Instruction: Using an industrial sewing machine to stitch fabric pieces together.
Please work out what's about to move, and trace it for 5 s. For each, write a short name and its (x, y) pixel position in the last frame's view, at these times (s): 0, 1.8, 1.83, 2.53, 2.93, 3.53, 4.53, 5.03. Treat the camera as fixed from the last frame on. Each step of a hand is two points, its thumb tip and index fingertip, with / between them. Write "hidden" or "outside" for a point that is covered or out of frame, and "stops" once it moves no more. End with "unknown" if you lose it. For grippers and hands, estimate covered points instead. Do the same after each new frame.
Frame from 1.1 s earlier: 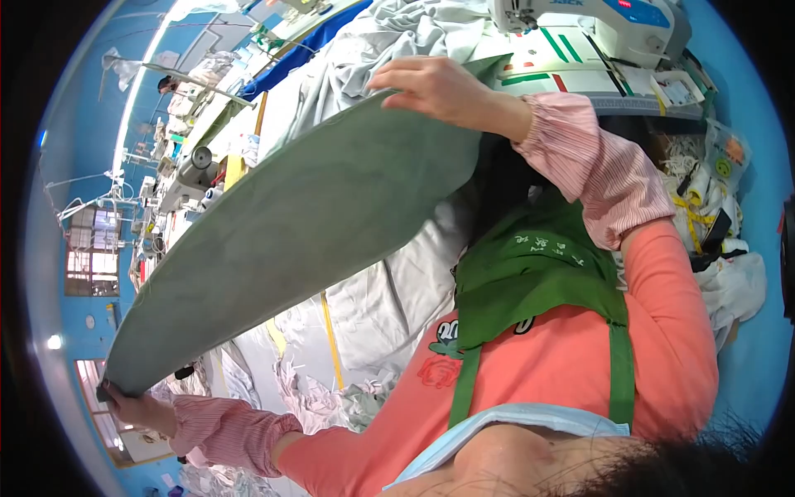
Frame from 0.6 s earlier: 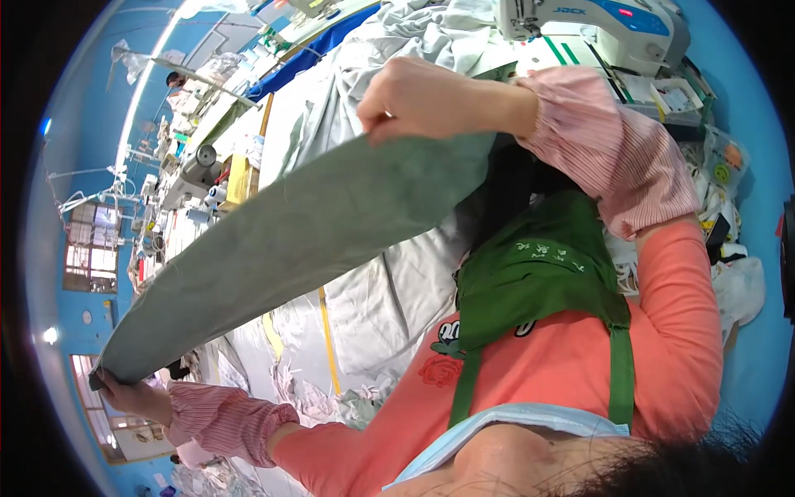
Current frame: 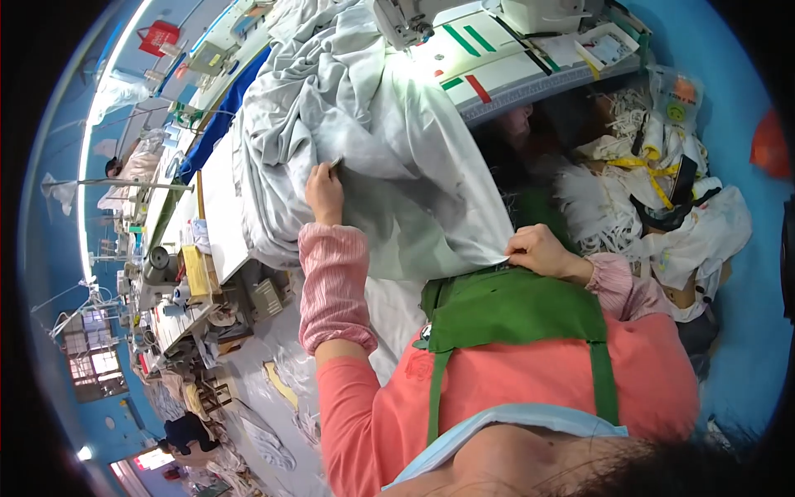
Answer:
green and light grey fabric cover: (404, 205) (353, 141) (349, 142) (357, 107) (365, 87) (415, 185) (389, 104) (393, 108)
left hand: (330, 167)/(329, 164) (270, 98)/(268, 97) (263, 98)/(260, 98) (310, 84)/(310, 81) (402, 180)/(409, 160) (493, 308)/(515, 294) (395, 138)/(404, 127) (462, 188)/(475, 171)
right hand: (510, 260)/(512, 255) (436, 122)/(442, 115) (431, 120)/(437, 114) (422, 83)/(426, 79) (440, 127)/(436, 115) (503, 198)/(484, 190) (469, 170)/(476, 164) (462, 130)/(455, 124)

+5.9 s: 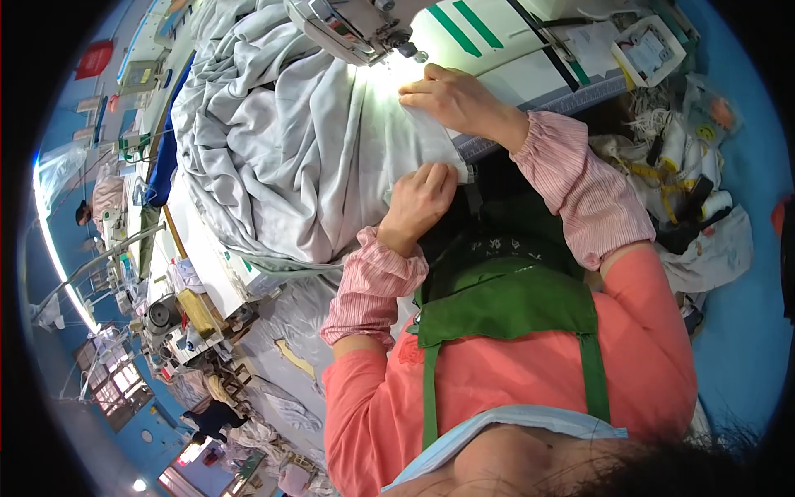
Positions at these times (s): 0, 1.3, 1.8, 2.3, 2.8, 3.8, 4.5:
green and light grey fabric cover: (348, 155) (359, 154) (349, 177) (349, 177) (349, 177) (349, 177) (320, 158)
small white care label: hidden hidden (681, 43) (497, 159) (502, 202) (479, 181) (455, 157)
left hand: (445, 182)/(448, 172) (286, 155)/(267, 142) (357, 181)/(359, 151) (486, 149)/(507, 143) (488, 196)/(505, 188) (473, 181)/(477, 179) (410, 111)/(414, 107)
right hand: (422, 102)/(408, 97) (663, 49)/(659, 37) (674, 39)/(675, 35) (524, 213)/(521, 206) (502, 191)/(503, 183) (493, 167)/(492, 164) (478, 162)/(461, 159)

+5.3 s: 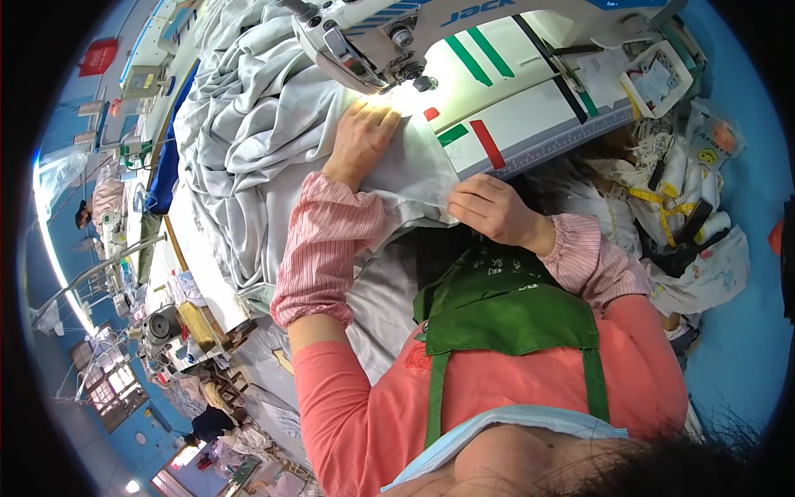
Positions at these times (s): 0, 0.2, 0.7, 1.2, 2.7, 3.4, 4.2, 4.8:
green and light grey fabric cover: (317, 155) (316, 154) (308, 135) (316, 194) (327, 189) (310, 160) (314, 150) (321, 167)
thin green fabric strip: hidden hidden hidden hidden hidden hidden (569, 77) (485, 135)
left hand: (392, 124)/(397, 114) (389, 121)/(395, 110) (374, 110)/(378, 102) (381, 193)/(359, 158) (273, 279)/(268, 264) (255, 242)/(241, 226) (252, 274)/(236, 265) (467, 153)/(477, 122)
right hand: (464, 214)/(458, 207) (465, 212)/(457, 206) (457, 194)/(448, 184) (454, 169)/(444, 164) (462, 170)/(453, 162) (442, 139)/(438, 137) (580, 79)/(579, 67) (499, 142)/(508, 138)

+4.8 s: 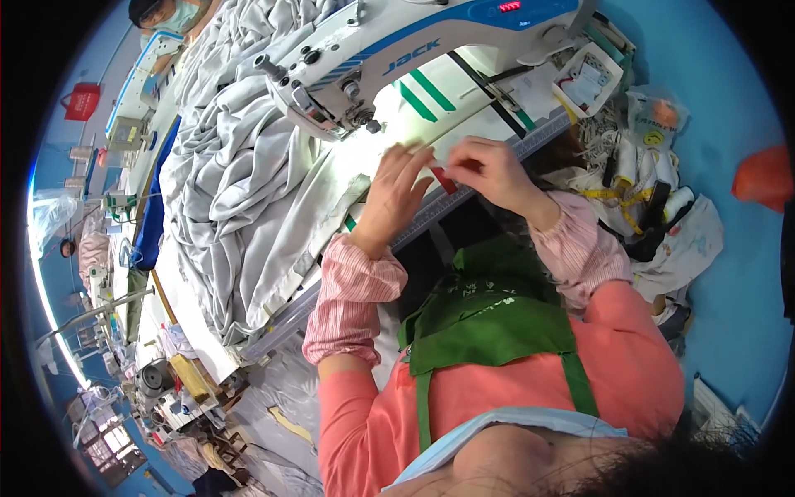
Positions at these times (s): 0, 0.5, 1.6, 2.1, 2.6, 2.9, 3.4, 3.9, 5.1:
green and light grey fabric cover: (298, 205) (272, 200) (274, 192) (270, 195) (268, 193) (267, 187) (269, 188) (263, 182) (249, 178)
thin green fabric strip: (437, 163) (387, 141) (377, 167) (360, 179) (356, 174) (357, 187) (357, 185) (356, 184) (364, 150)
left hand: (424, 182)/(428, 152) (345, 171)/(350, 160) (345, 178)/(357, 161) (348, 180)/(359, 163) (342, 171)/(349, 160) (338, 165)/(344, 156) (343, 170)/(352, 159) (351, 171)/(359, 154) (328, 165)/(336, 155)
right hand: (451, 167)/(457, 162) (420, 118)/(423, 117) (414, 137)/(417, 120) (382, 164)/(379, 150) (385, 156)/(382, 143) (384, 135)/(383, 126) (386, 125)/(384, 119) (395, 155)/(379, 151) (340, 217)/(325, 210)

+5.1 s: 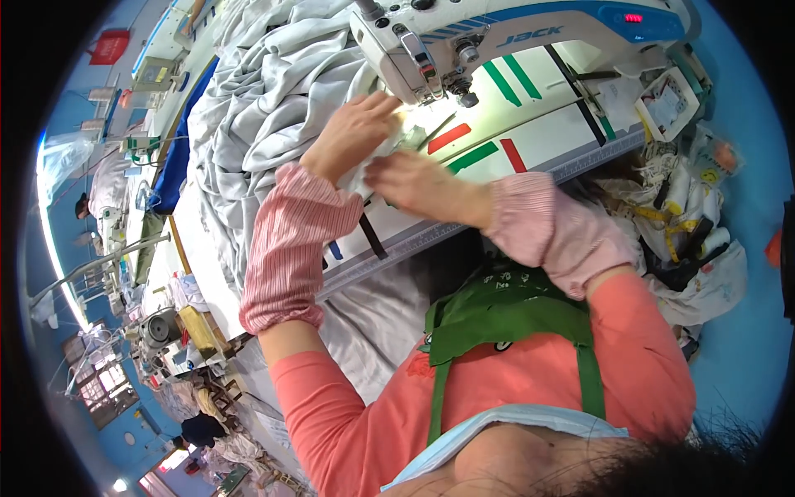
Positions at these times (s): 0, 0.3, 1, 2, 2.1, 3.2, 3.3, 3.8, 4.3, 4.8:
green and light grey fabric cover: (292, 137) (316, 155) (341, 160) (321, 142) (323, 141) (352, 195) (349, 180) (350, 171) (342, 166) (327, 159)
left hand: (383, 132)/(393, 122) (405, 156)/(408, 146) (435, 154)/(432, 130) (385, 117)/(383, 108) (396, 121)/(394, 109) (462, 196)/(464, 177) (437, 185)/(428, 167) (447, 171)/(446, 147) (446, 172)/(447, 156) (423, 148)/(432, 140)
right hand: (391, 191)/(375, 181) (418, 246)/(415, 238) (497, 230)/(492, 225) (463, 153)/(449, 144) (471, 152)/(455, 142) (501, 265)/(495, 257) (503, 258)/(497, 249) (498, 256)/(495, 248) (482, 212)/(474, 206) (468, 175)/(458, 170)

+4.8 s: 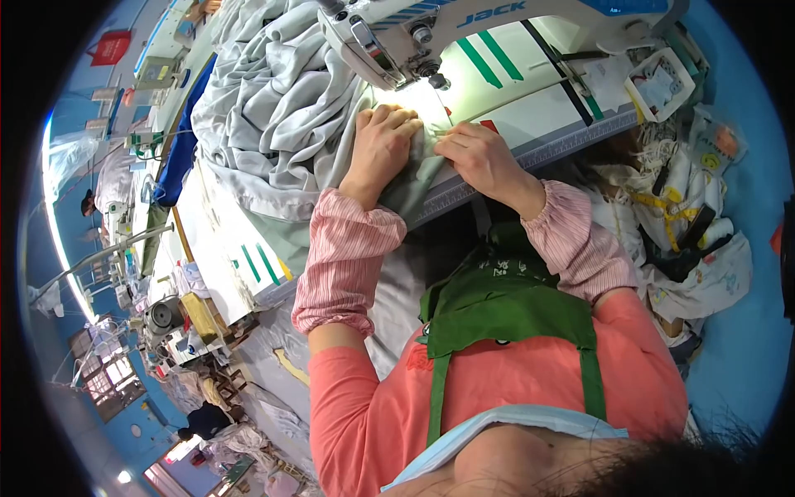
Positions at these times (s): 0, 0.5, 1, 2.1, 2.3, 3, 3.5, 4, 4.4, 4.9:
green and light grey fabric cover: (317, 143) (307, 138) (307, 137) (274, 120) (302, 127) (301, 130) (301, 129) (299, 122) stops
left hand: (410, 131)/(419, 123) (407, 117)/(405, 107) (402, 110)/(402, 101) (330, 112)/(337, 105) (407, 122)/(408, 109) (405, 125)/(411, 110) (397, 121)/(405, 105) stops
right hand: (454, 156)/(443, 150) (444, 135)/(433, 129) (439, 127)/(430, 125) (433, 103)/(436, 99) (443, 99)/(442, 94) (440, 113)/(427, 104) (441, 110)/(430, 98) (443, 82)/(444, 78) stops

